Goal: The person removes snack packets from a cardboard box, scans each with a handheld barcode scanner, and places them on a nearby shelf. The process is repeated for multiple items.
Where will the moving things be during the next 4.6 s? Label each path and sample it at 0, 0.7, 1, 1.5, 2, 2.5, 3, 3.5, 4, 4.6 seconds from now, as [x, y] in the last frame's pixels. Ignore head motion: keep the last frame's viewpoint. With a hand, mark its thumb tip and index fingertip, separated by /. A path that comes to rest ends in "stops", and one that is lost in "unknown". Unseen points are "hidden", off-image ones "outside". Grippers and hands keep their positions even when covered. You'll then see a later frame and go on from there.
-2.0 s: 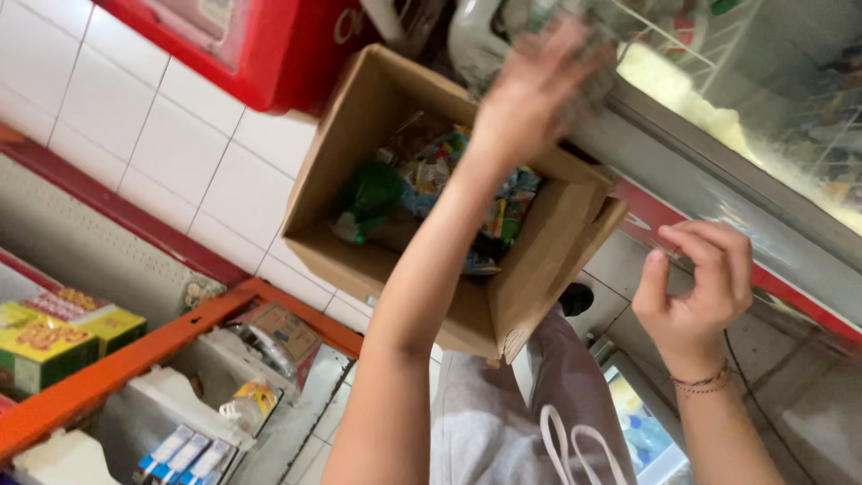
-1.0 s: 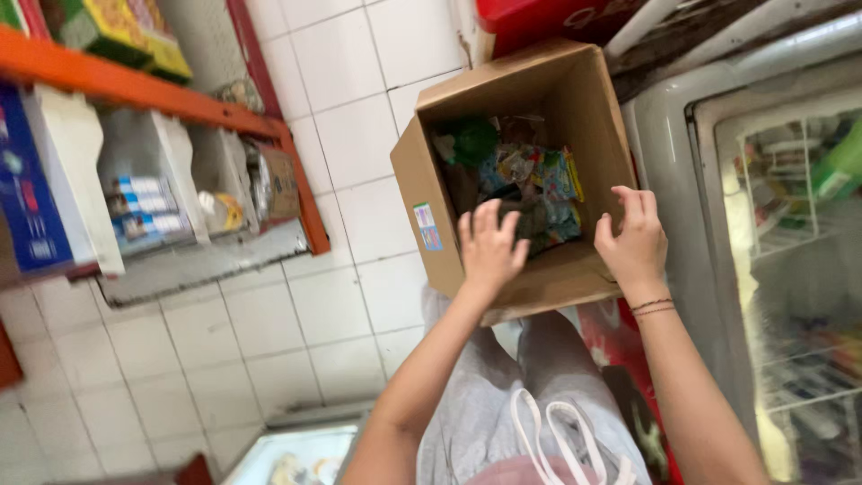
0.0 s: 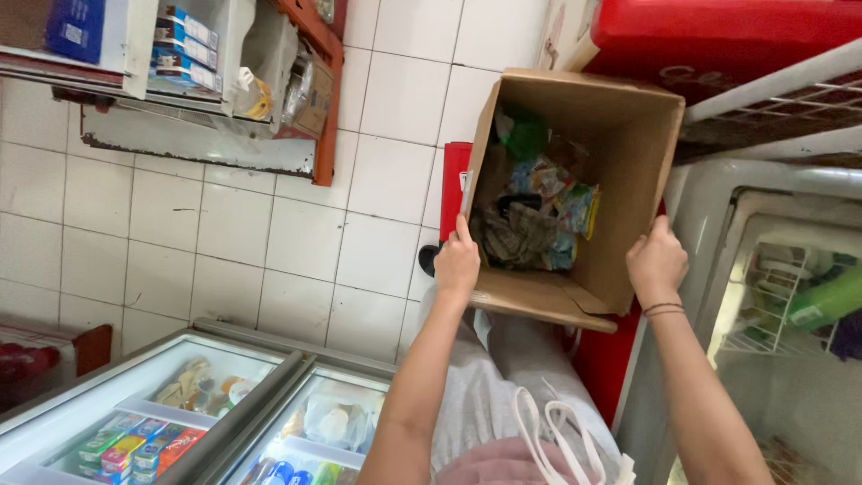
open cardboard box: [566, 195] [618, 170] [628, 133] outside outside outside outside outside outside outside
red plastic stool: [455, 189] [489, 180] [492, 160] [484, 100] [467, 47] hidden hidden hidden hidden hidden
left hand: [470, 241]/[457, 215] [515, 247]/[499, 214] [529, 236]/[509, 205] [535, 154]/[505, 128] [522, 91]/[489, 74] [511, 115]/[494, 133] [466, 112]/[468, 114] [405, 69]/[410, 73] [405, 33]/[408, 40] [414, 51]/[420, 79]
right hand: [643, 237]/[655, 230] [709, 217]/[719, 209] [737, 170]/[748, 162] [774, 2]/outside outside outside outside outside outside outside

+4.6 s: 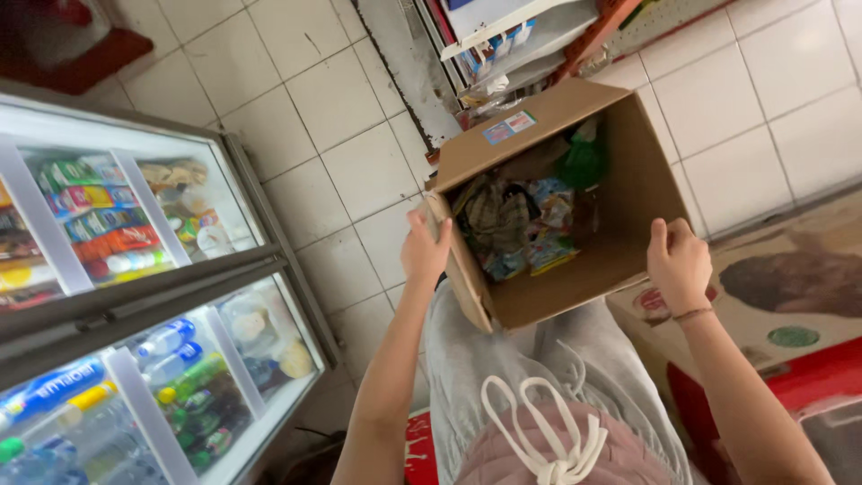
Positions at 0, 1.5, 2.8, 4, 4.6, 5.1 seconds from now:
open cardboard box: [555, 205] [467, 165] [323, 171] [396, 96] [412, 131] [438, 182]
left hand: [447, 220]/[420, 216] [378, 236]/[379, 248] [323, 237]/[295, 234] [349, 167]/[314, 140] [350, 181]/[325, 150] [378, 193]/[397, 182]
right hand: [655, 222]/[661, 241] [558, 118]/[575, 123] [389, 138]/[399, 129] [488, 99]/[510, 107] [491, 144]/[502, 153] [488, 223]/[507, 237]

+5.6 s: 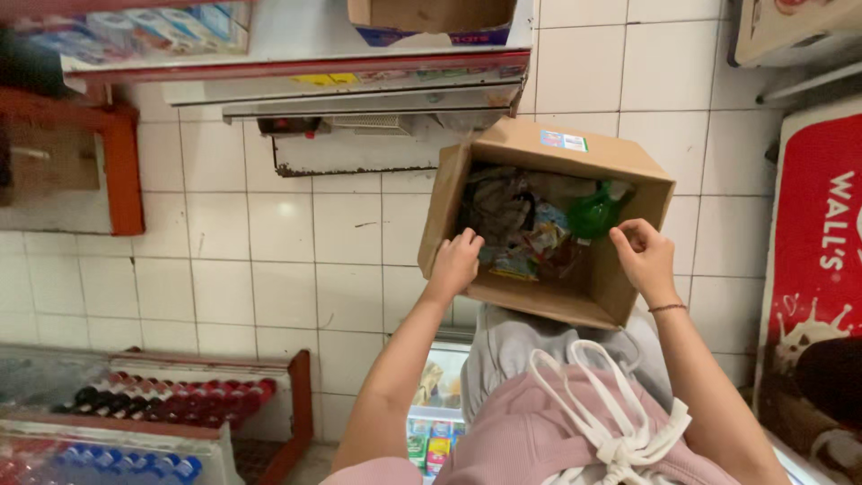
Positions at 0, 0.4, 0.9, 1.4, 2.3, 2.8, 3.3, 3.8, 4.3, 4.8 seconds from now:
open cardboard box: [545, 222] [561, 214] [554, 234] [529, 216] stops
black barcode scanner: hidden hidden hidden [557, 218] [557, 218] [513, 212] [499, 223] [499, 214] [487, 219] [400, 228]
blue mini pudding packet: hidden hidden hidden [529, 263] [534, 237] [574, 280] [588, 286] [596, 278] [574, 252] [517, 224]
left hand: [473, 257]/[479, 246] [475, 256]/[482, 246] [493, 276]/[500, 267] [510, 244]/[504, 229] [518, 231]/[525, 233] [516, 214]/[519, 195] [489, 239]/[496, 200] [492, 229]/[485, 197] [491, 214]/[489, 214] [376, 184]/[409, 194]
right hand: [614, 233]/[620, 235] [595, 223]/[601, 225] [580, 224]/[586, 226] [546, 273]/[546, 276] [535, 257]/[572, 245] [574, 279]/[579, 279] [597, 293]/[603, 287] [609, 287]/[617, 275] [589, 263]/[597, 244] [534, 233]/[536, 207]

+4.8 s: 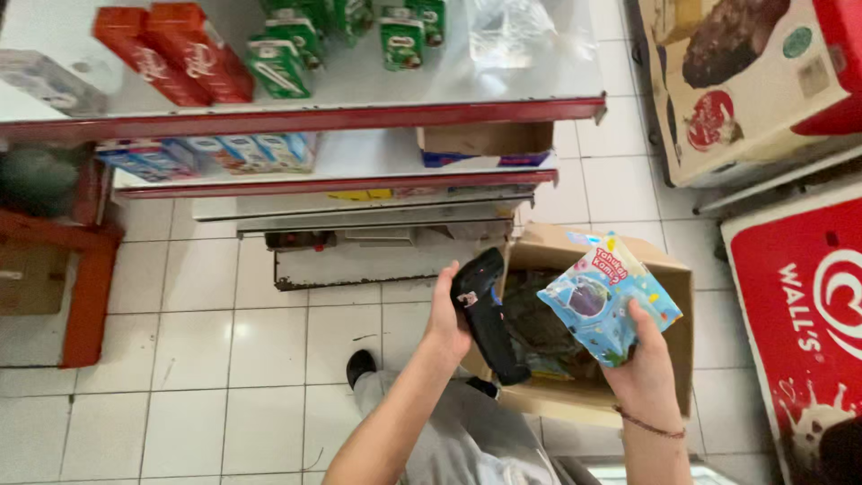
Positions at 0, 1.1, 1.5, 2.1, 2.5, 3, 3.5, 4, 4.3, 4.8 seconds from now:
black barcode scanner: [485, 310] [40, 261] outside outside [101, 232] [1, 139] outside outside outside outside
blue mini pudding packet: [609, 299] [237, 159] [199, 176] [193, 117] [79, 39] [225, 20] outside outside outside outside
left hand: [456, 268]/[485, 278] [82, 306]/[52, 243] [28, 337]/outside [40, 302]/outside [133, 283]/[101, 195] [101, 134]/[73, 62] outside outside outside outside
right hand: [634, 304]/[621, 283] [251, 157]/[269, 123] [215, 170]/[233, 145] [213, 123]/[226, 98] [196, 142]/[176, 105] [246, 71]/[249, 3] outside outside outside outside

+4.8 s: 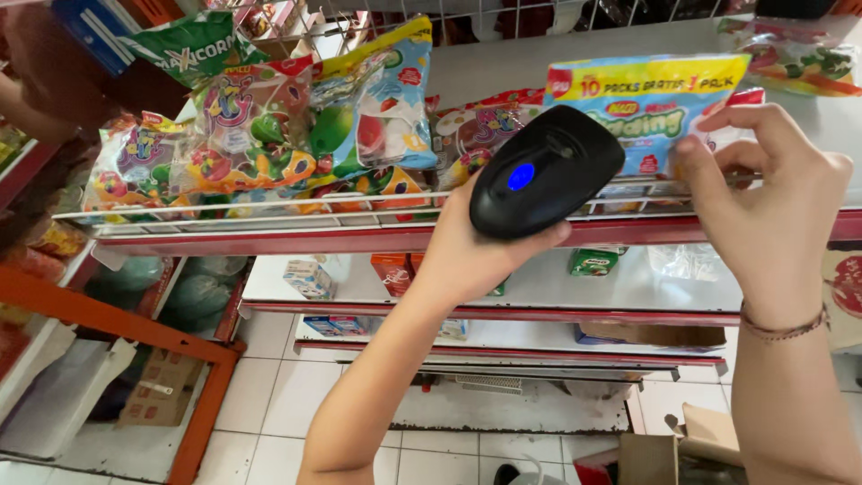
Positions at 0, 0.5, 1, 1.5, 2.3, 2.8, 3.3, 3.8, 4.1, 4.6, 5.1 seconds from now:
black barcode scanner: [544, 172] [481, 321] [467, 430] outside outside outside outside outside outside [547, 463] outside
blue mini pudding packet: [641, 119] [672, 145] stops
blue mini pudding packet: hidden hidden hidden outside outside outside outside outside outside outside [485, 475]
left hand: [567, 230]/[542, 164] [500, 361]/[492, 321] [469, 473]/[469, 426] outside outside outside outside outside outside outside/[559, 465] [469, 476]/[495, 465]
right hand: [687, 139]/[708, 133] [691, 285]/[700, 268] [569, 450]/[571, 444] outside outside outside outside outside outside outside/[682, 484] outside/[578, 417]

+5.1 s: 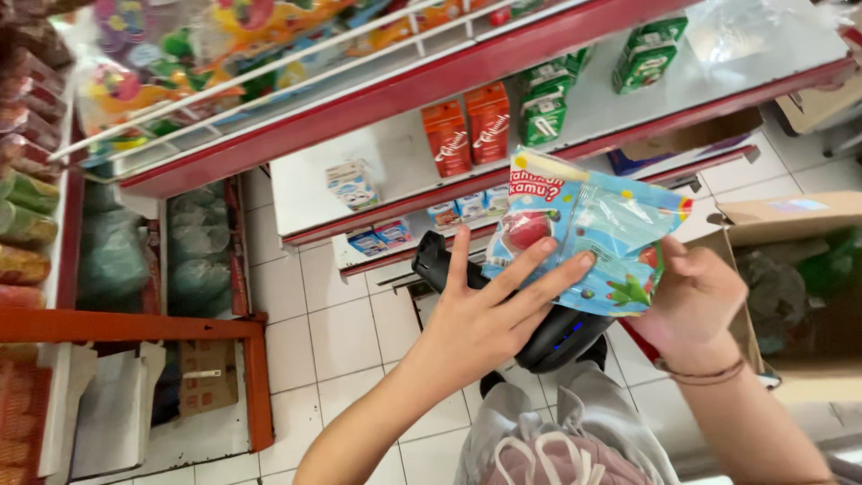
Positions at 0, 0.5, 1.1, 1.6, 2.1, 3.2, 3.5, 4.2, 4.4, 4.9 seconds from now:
black barcode scanner: [545, 330] [495, 348] [468, 342] [474, 348] [567, 431] [835, 112] outside outside outside outside
blue mini pudding packet: [590, 232] [534, 250] [600, 246] [613, 243] [577, 256] outside outside outside outside outside
left hand: [533, 307]/[557, 286] [483, 324]/[520, 302] [462, 403]/[462, 328] [467, 413]/[468, 330] [522, 479]/[555, 378] [800, 183]/outside outside outside outside outside
right hand: [672, 263]/[625, 215] [589, 252]/[581, 202] [654, 265]/[659, 213] [657, 271]/[673, 214] [622, 318]/[639, 249] outside outside outside outside outside

